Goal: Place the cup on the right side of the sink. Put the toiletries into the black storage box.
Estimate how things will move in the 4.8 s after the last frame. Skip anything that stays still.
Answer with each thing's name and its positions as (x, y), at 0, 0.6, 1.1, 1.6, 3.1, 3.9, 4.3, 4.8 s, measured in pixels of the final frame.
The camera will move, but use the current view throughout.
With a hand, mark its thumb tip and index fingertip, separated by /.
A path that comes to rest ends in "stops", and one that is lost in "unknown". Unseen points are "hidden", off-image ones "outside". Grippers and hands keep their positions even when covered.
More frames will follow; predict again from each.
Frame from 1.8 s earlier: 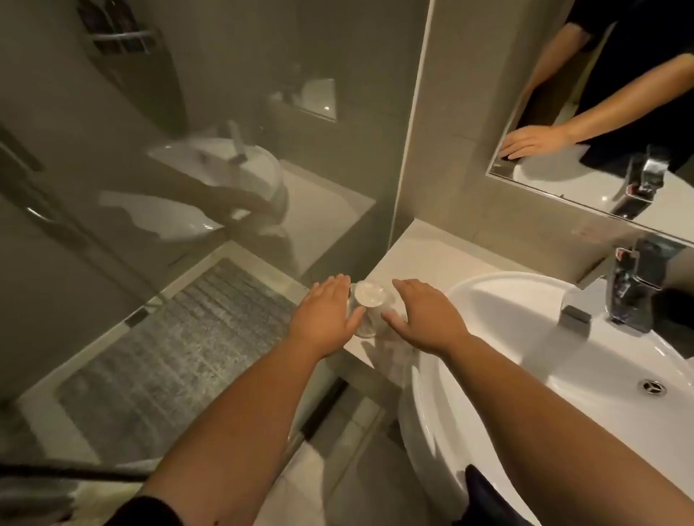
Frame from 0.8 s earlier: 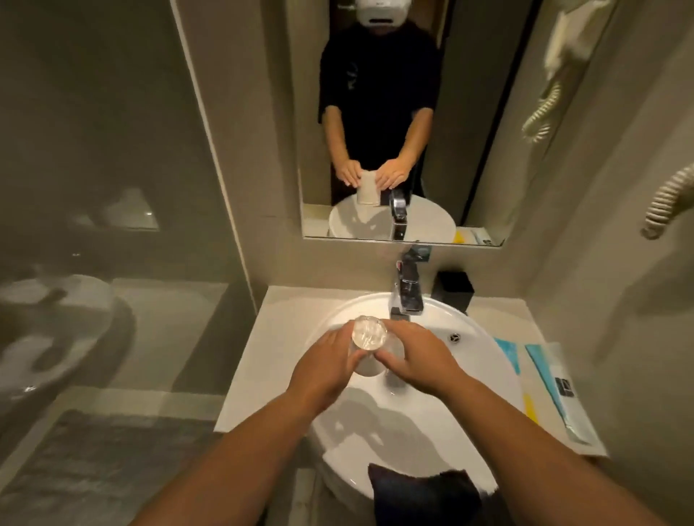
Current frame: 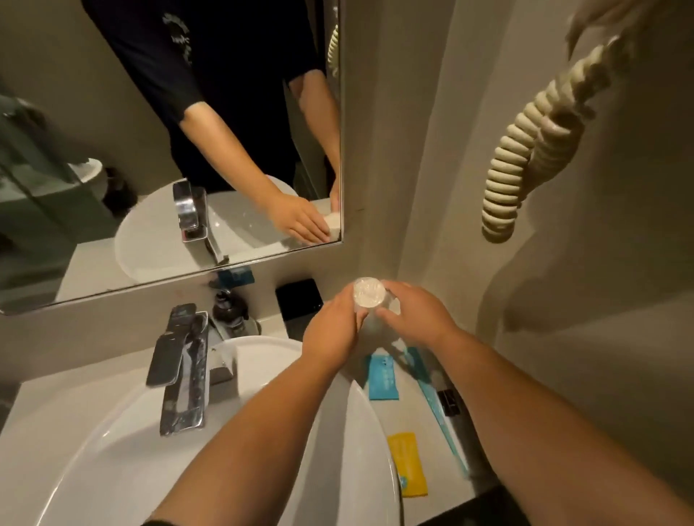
small blue sachet: (382, 376) (382, 376) (380, 376) (402, 374) (313, 287) (292, 308) stops
small yellow sachet: (407, 464) (407, 464) (407, 464) (407, 464) (305, 263) (297, 286) (294, 295) (294, 295)
long white packet with black label: (450, 403) (450, 403) (450, 403) (450, 403) (450, 403) (450, 403) (450, 403) (438, 381)
left hand: (370, 303)/(362, 285) (374, 298)/(361, 283) (340, 363)/(332, 352) (336, 367)/(326, 359) stops
right hand: (375, 307)/(376, 285) (377, 301)/(379, 281) (391, 357)/(396, 360) (401, 368)/(408, 356) (315, 271)/(312, 275) (296, 293)/(300, 287) (302, 279)/(309, 274) (438, 410)/(447, 397)

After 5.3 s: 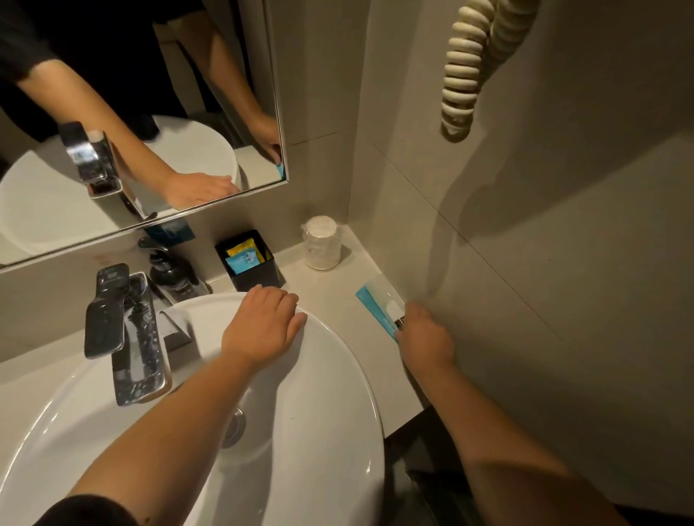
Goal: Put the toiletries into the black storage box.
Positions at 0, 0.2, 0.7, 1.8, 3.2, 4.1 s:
long white packet with black label: (396, 314) (398, 308) (411, 302) (231, 248) stops
long teal packet: (377, 312) (377, 312) (377, 312) hidden (268, 213) (231, 226)
right hand: (396, 335)/(409, 320) (402, 324)/(415, 323) (402, 303)/(418, 314) (257, 231)/(262, 215) (284, 227)/(287, 237) (250, 244)/(251, 251)

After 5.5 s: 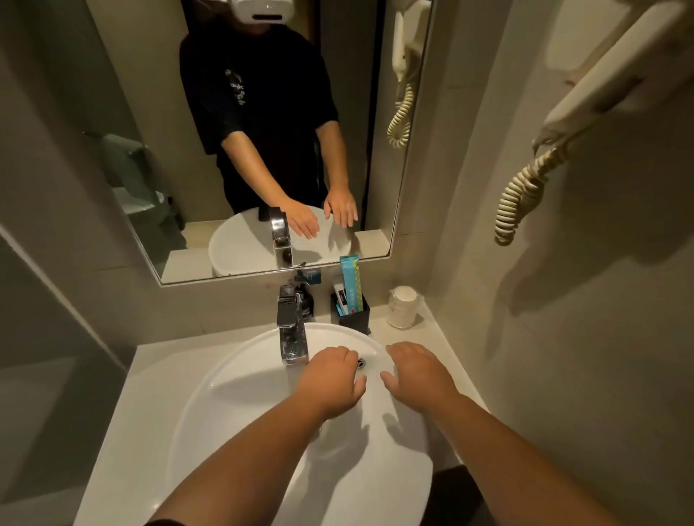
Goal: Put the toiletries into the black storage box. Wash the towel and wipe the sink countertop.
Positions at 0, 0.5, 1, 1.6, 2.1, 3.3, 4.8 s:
dark navy towel: hidden outside outside outside outside (122, 339) outside
left hand: (363, 372)/(353, 358) (341, 454)/(321, 434) outside outside outside (87, 362)/(118, 334) outside
right hand: (381, 370)/(387, 348) (377, 453)/(379, 410) outside outside outside (245, 406)/(245, 364) (238, 402)/(235, 357)

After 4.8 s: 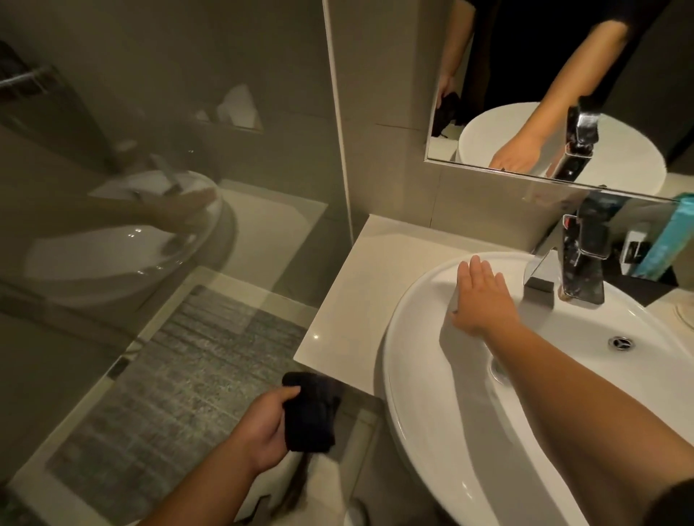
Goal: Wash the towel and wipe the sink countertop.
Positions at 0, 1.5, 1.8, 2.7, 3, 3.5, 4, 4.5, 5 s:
dark navy towel: (310, 412) (345, 371) (326, 426) (466, 247) (436, 253) (355, 352) (367, 473) (524, 484) outside
left hand: (303, 394)/(317, 395) (339, 393)/(361, 363) (313, 425)/(328, 406) (458, 259)/(478, 248) (438, 272)/(459, 261) (355, 374)/(373, 358) (349, 455)/(370, 452) outside/(511, 477) outside
right hand: (455, 307)/(467, 263) (452, 312)/(466, 262) (456, 314)/(466, 264) (457, 315)/(466, 275) (460, 315)/(467, 274) (454, 314)/(466, 264) (460, 358)/(461, 365) (508, 439)/(483, 428) outside

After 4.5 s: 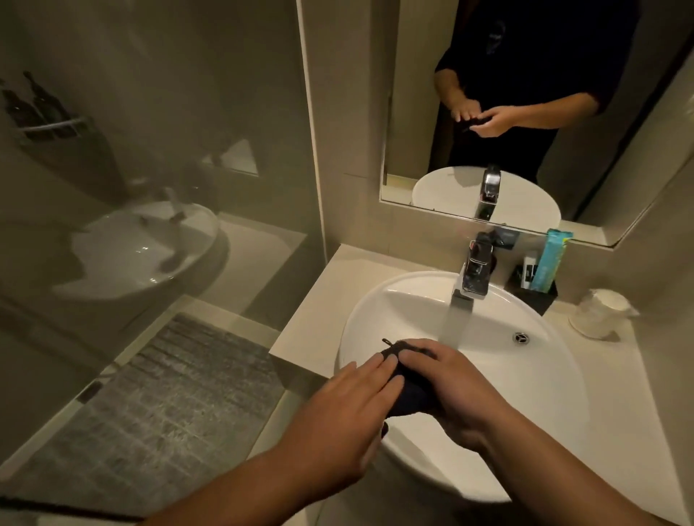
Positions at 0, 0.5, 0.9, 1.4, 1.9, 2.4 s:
dark navy towel: (410, 384) (421, 453) outside outside (432, 478) (432, 484)
left hand: (380, 430)/(401, 378) (367, 424)/(376, 420) outside outside (404, 427)/(403, 423) (416, 429)/(410, 421)
right hand: (399, 353)/(388, 352) (453, 444)/(449, 384) outside outside (474, 463)/(475, 450) (471, 452)/(476, 436)

